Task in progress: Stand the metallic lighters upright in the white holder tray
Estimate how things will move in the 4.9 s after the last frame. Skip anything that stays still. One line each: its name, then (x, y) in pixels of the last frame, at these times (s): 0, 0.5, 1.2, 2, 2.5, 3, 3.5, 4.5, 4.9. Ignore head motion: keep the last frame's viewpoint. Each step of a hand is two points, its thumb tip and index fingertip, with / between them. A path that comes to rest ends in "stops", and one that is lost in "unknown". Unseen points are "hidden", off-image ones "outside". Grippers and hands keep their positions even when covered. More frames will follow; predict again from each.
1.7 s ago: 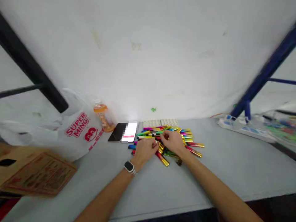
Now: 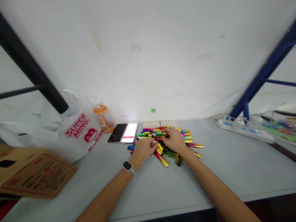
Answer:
right hand: (163, 136)/(163, 134) (162, 136)/(161, 133) (161, 137)/(161, 132) (160, 132)/(161, 131) (162, 127)/(163, 132) (163, 129)/(165, 140) stops

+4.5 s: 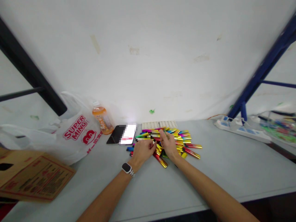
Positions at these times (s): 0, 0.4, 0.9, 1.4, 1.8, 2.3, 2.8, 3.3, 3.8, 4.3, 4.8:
green and gold metallic lighter: (162, 136) (162, 136) (163, 136) (162, 136) (159, 134) (152, 131) (142, 121) stops
right hand: (160, 131)/(162, 141) (161, 131)/(163, 141) (160, 132)/(162, 140) (159, 132)/(161, 140) (156, 133)/(154, 132) (154, 130)/(154, 127) (144, 119)/(142, 119) (142, 117)/(142, 118) (147, 122)/(143, 117) (160, 135)/(158, 134) (160, 135)/(159, 134)

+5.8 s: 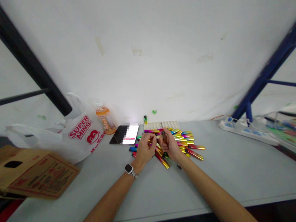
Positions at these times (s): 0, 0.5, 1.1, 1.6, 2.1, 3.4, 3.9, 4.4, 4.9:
gold metallic lighter: (164, 136) (165, 138) (163, 138) (163, 139) (163, 139) (156, 135) (146, 121) (144, 123) (144, 123)
left hand: (155, 138)/(156, 139) (158, 140)/(161, 138) (158, 140)/(159, 139) (157, 139)/(159, 141) (157, 139)/(159, 142) (155, 138)/(156, 133) (154, 140)/(152, 142) (156, 143)/(154, 145) (152, 144)/(152, 145)

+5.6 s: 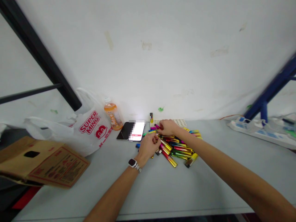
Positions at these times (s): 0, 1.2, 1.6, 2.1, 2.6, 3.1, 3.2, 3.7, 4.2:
magenta and gold metallic lighter: (158, 127) (174, 136) (174, 137) (174, 136) (173, 137) (173, 137) (173, 137) (171, 135) (165, 131)
right hand: (159, 130)/(162, 128) (173, 128)/(172, 138) (173, 131)/(171, 139) (174, 127)/(171, 139) (172, 130)/(170, 141) (172, 131)/(170, 140) (172, 131)/(170, 140) (171, 127)/(164, 131) (164, 128)/(164, 127)

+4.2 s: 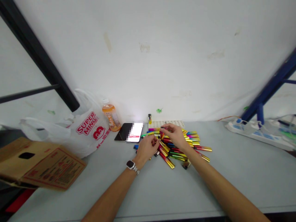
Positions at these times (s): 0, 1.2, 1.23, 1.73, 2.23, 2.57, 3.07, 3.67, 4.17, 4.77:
magenta and gold metallic lighter: (162, 133) (152, 120) stops
dark gold metallic lighter: hidden hidden hidden hidden (161, 132) (163, 127) (172, 133) (171, 136) stops
right hand: (161, 129)/(161, 128) (155, 119)/(151, 115) (155, 120)/(151, 114) (165, 134)/(162, 133) (164, 139)/(163, 138) (162, 128)/(162, 128) (173, 124)/(167, 135) (171, 129)/(169, 141) (171, 131)/(169, 141) (172, 129)/(169, 142)

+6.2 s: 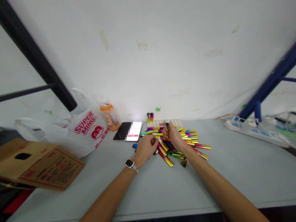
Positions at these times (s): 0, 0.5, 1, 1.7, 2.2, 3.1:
dark gold metallic lighter: (167, 129) (155, 119) (151, 118) stops
right hand: (168, 122)/(161, 126) (153, 118)/(154, 117) (152, 118)/(150, 116) (153, 116)/(151, 116) (158, 121)/(153, 114) (161, 124)/(161, 122)

